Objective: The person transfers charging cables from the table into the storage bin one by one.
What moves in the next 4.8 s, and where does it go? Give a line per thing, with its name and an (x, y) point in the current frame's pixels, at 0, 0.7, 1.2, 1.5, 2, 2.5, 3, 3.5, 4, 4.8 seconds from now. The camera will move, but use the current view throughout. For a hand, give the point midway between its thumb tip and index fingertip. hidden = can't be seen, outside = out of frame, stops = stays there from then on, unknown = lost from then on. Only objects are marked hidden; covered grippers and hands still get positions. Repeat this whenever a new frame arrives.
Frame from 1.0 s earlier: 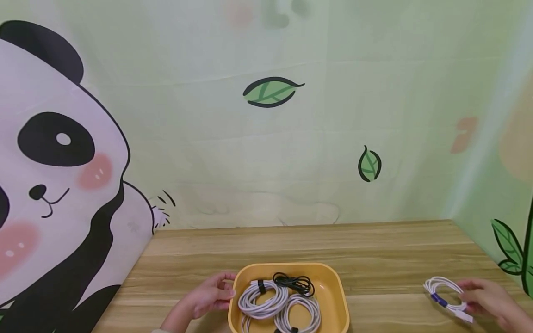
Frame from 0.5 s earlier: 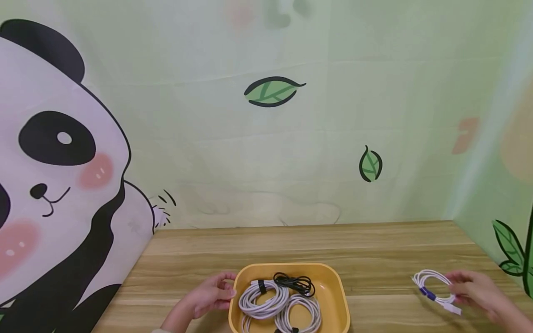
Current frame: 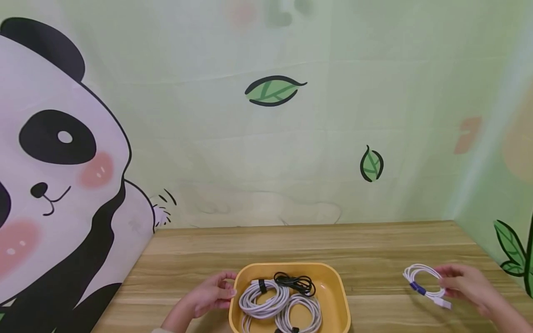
coiled white cable with blue strap: (425, 281) (404, 276) (386, 273) (375, 273) (363, 274) (352, 277) (341, 280) (331, 281) (326, 281) (322, 280)
right hand: (419, 268) (398, 263) (382, 258) (372, 258) (360, 258) (349, 261) (339, 265) (332, 266) (327, 266) (323, 266)

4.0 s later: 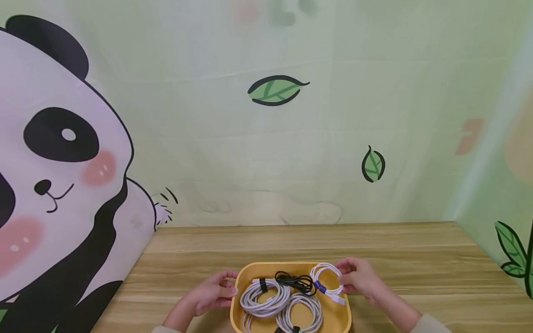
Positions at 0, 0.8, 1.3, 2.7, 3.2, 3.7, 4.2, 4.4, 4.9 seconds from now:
coiled white cable with blue strap: (327, 280) (323, 280) (322, 281) (315, 296) (315, 297) stops
right hand: (328, 265) (324, 265) (323, 267) (315, 275) (315, 276) (315, 277) (311, 275) (308, 273) (308, 269)

